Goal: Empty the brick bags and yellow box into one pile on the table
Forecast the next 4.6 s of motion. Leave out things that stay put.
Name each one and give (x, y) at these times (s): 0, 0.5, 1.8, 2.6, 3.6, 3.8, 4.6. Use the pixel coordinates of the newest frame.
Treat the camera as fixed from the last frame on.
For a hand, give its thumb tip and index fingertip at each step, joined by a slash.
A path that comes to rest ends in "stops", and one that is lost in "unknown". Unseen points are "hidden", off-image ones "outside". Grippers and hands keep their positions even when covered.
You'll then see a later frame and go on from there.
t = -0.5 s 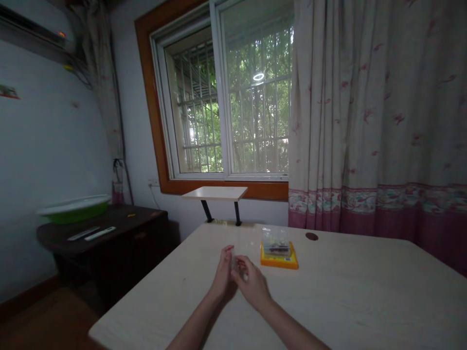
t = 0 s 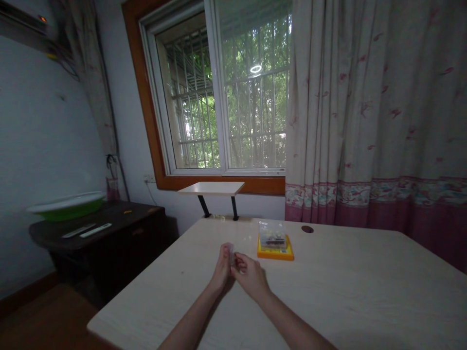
left hand: (228, 249)/(232, 247) (238, 253)/(236, 247) (242, 258)/(241, 252) (238, 251)/(240, 241) (235, 256)/(239, 249) (236, 255)/(239, 247) (226, 244)/(236, 242)
right hand: (234, 269)/(233, 255) (236, 268)/(235, 258) (238, 271)/(237, 263) (241, 271)/(240, 262) (248, 272)/(242, 250) (248, 271)/(243, 250) (245, 263)/(243, 254)

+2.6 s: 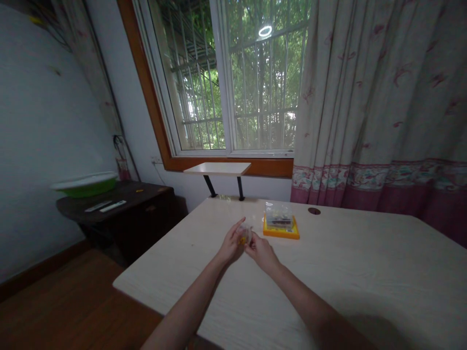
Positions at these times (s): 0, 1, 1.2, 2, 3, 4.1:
small clear case of yellow bricks: (244, 235) (243, 237) (244, 237) (239, 230) (234, 217) (245, 214)
left hand: (244, 228)/(246, 219) (241, 232)/(245, 227) (242, 231)/(245, 225) (233, 221)/(242, 220) (233, 210)/(227, 207) (236, 216)/(237, 215)
right hand: (247, 246)/(246, 238) (254, 247)/(248, 228) (254, 246)/(249, 228) (252, 239)/(249, 231) (275, 213)/(271, 205) (278, 214)/(279, 206)

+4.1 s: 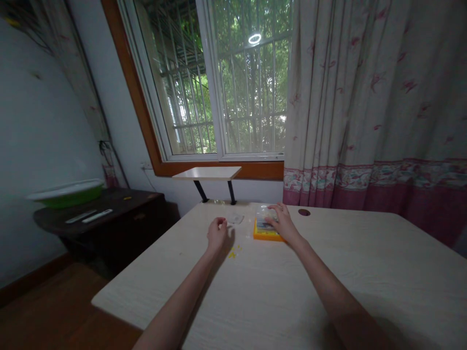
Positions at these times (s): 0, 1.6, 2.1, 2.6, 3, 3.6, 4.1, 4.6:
clear case of cream bricks: (267, 213) (241, 232) (241, 231) (241, 231) (240, 228) (208, 224) (210, 226) (220, 216)
left hand: (226, 221)/(227, 220) (241, 244)/(241, 222) (236, 240)/(236, 220) (237, 234)/(237, 221) (239, 228)/(240, 217) (210, 218)/(199, 216) (212, 229)/(210, 224) (222, 220)/(222, 214)
right hand: (268, 217)/(269, 209) (245, 246)/(242, 230) (248, 243)/(246, 228) (244, 242)/(244, 226) (248, 239)/(245, 223) (248, 243)/(241, 234) (248, 244)/(241, 237) (247, 244)/(239, 239)

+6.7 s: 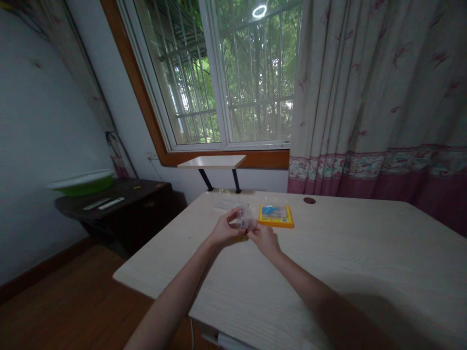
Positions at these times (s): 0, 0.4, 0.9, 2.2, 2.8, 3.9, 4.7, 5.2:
clear case of dark brown bricks: (245, 219) (245, 219) (246, 213) (216, 215) (219, 210) stops
clear case of blue bricks: (274, 212) (274, 212) (274, 212) (274, 212) (274, 212) (246, 218) stops
left hand: (245, 232)/(242, 210) (244, 231)/(241, 209) (239, 220)/(240, 211) (216, 214)/(203, 207) (221, 216)/(217, 212) unknown
right hand: (249, 232)/(248, 233) (251, 230)/(249, 231) (253, 226)/(251, 223) (249, 233)/(242, 224) (250, 228)/(242, 219) (247, 226)/(250, 213) (251, 236)/(248, 216) (251, 235)/(249, 217)

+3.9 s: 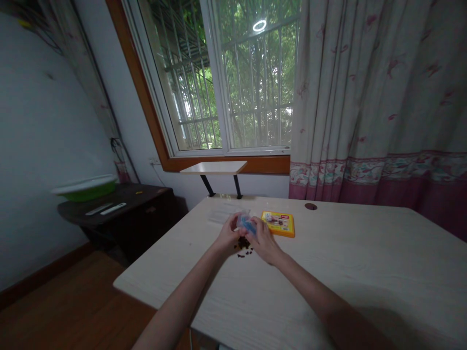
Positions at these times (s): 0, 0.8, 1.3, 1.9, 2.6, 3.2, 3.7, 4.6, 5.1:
clear case of blue bricks: (248, 225) (247, 227) (247, 227) (247, 222) (246, 222) (223, 209) (195, 219) (208, 225) (208, 225)
right hand: (249, 233)/(252, 219) (253, 242)/(250, 222) (253, 242)/(250, 223) (258, 236)/(255, 223) (253, 234)/(253, 220) (251, 240)/(242, 231) (251, 241)/(243, 234) (245, 218)/(240, 211) (246, 211)/(239, 209)

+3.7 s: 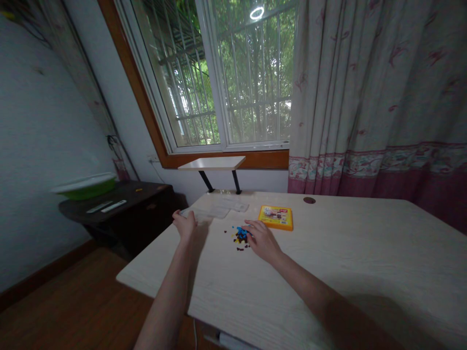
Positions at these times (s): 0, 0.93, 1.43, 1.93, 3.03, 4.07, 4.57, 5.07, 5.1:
small clear case of yellow bricks: (241, 207) (236, 207) (234, 205) stops
clear case of blue bricks: (193, 214) (206, 220) stops
yellow plastic brick box: (276, 217) (276, 217) (276, 217) (276, 217) hidden (246, 214) stops
left hand: (191, 211)/(180, 210) (220, 219)/(215, 212) (223, 215)/(219, 212) (222, 215)/(220, 212) (220, 214)/(218, 211) (245, 226)/(246, 210) (250, 237)/(245, 206) (248, 235)/(247, 209) (248, 234)/(247, 210)
right hand: (250, 235)/(242, 228) (244, 212)/(239, 205) (244, 206)/(238, 204) (243, 208)/(237, 202) unknown

